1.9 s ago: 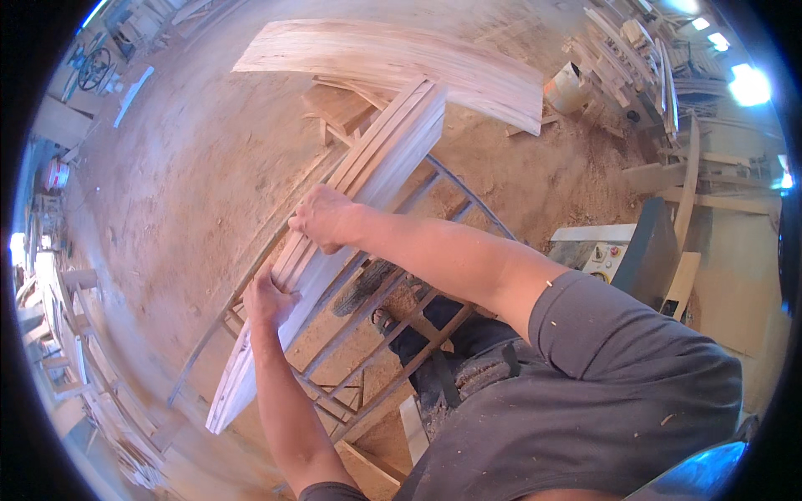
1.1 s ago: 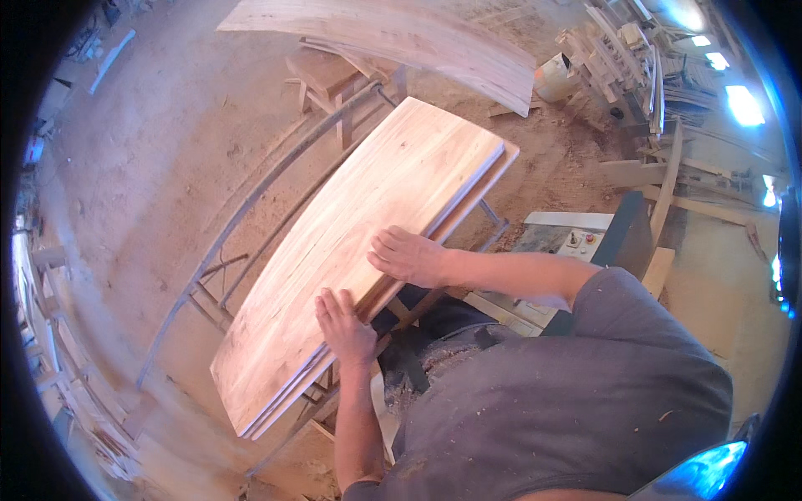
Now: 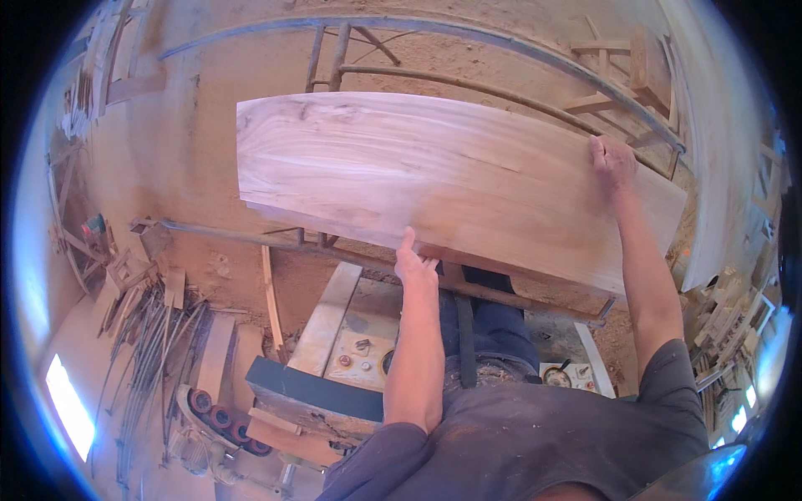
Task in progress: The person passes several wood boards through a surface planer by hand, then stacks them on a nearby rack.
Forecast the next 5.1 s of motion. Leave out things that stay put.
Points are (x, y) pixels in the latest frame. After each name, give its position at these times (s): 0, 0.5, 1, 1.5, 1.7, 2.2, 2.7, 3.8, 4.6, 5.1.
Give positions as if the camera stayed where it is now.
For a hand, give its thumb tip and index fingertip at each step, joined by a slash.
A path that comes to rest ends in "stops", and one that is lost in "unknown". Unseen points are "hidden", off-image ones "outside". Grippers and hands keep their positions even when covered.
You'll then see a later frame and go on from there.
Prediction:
wide pale wooden board: (445, 178) (486, 137) (469, 153) (468, 157) (462, 165) (429, 198) (512, 189) (468, 398) (449, 426) (420, 429)
stack of wooden boards: (439, 219) (522, 178) (485, 225) (505, 179) stops
left hand: (409, 226)/(415, 235) (432, 181)/(427, 188) (436, 215)/(432, 218) (444, 213)/(440, 220) (433, 225)/(437, 224) (417, 255)/(416, 252) (431, 211)/(425, 204) (537, 249)/(559, 265) (555, 381)/(546, 394) (541, 417)/(523, 427)
right hand: (594, 136)/(600, 151) (611, 108)/(612, 120) (597, 124)/(602, 131) (586, 169)/(600, 145) (571, 203)/(592, 179) (502, 316)/(508, 274) (616, 325)/(613, 287) outside/(467, 491) (321, 461)/(315, 451) (266, 418)/(264, 403)

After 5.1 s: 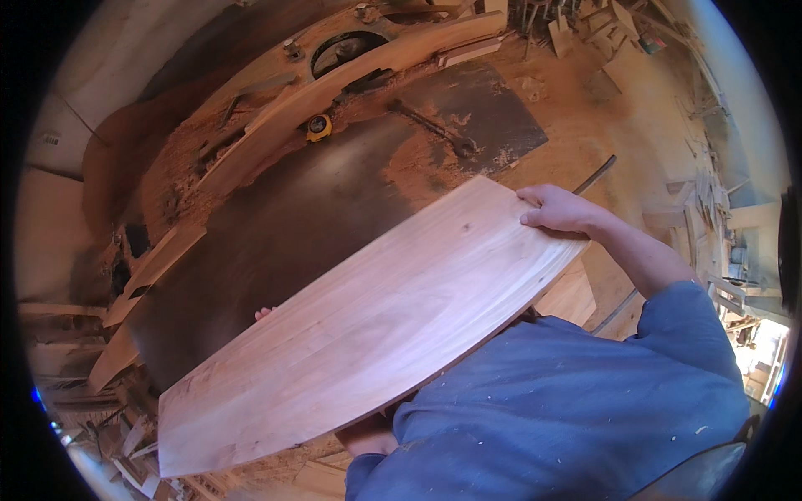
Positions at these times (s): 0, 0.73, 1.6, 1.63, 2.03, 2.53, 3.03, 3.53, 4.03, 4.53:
wide pale wooden board: (376, 319) (322, 300) (310, 294) (310, 293) (314, 299) (321, 235) (419, 284) (356, 310) (458, 284) (477, 238)
metal wrench: (432, 128) (431, 121) (327, 51) (311, 62) (223, 147) stops
left hand: (248, 351)/(243, 331) (243, 404)/(244, 395) (268, 405)/(262, 394) (271, 404)/(264, 395) (283, 393)/(276, 384) (273, 349)/(272, 337) (369, 361)/(360, 346) (361, 358)/(354, 353) (411, 365)/(398, 360) (371, 388)/(345, 378)
right hand: (523, 216)/(516, 194) (446, 151)/(448, 128) (350, 52)/(345, 48) (329, 61)/(327, 57) (272, 178)/(259, 169) (401, 240)/(364, 225) (551, 283)/(521, 259) (515, 239)/(474, 234) (588, 220)/(548, 215) (583, 209)/(552, 202)

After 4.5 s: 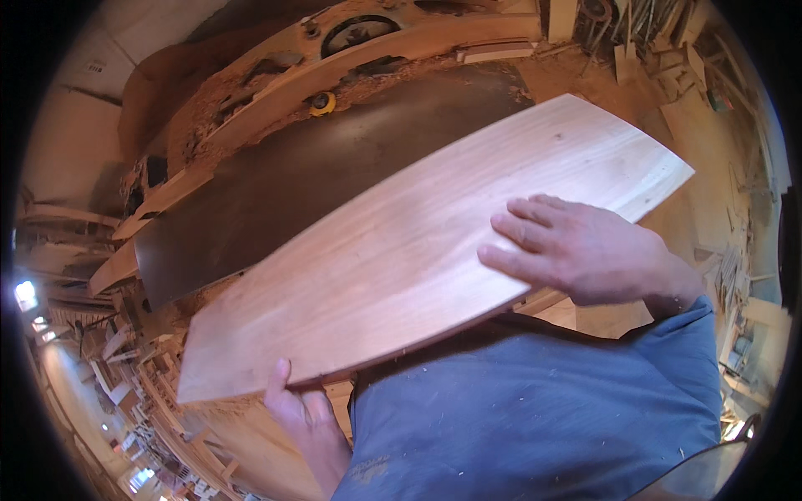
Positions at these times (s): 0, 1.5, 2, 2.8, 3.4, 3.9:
wide pale wooden board: (407, 257) (325, 206) (316, 201) (280, 214) (270, 218) (261, 225)
left hand: (284, 358)/(275, 341) (304, 290)/(305, 308) (267, 254)/(260, 281) (211, 214)/(198, 223) (205, 220)/(192, 228) (199, 223)/(188, 230)
right hand: (536, 262)/(495, 244) (535, 215)/(537, 177) (564, 179)/(570, 180) (548, 175)/(559, 183) (540, 178)/(549, 186) (529, 176)/(537, 186)

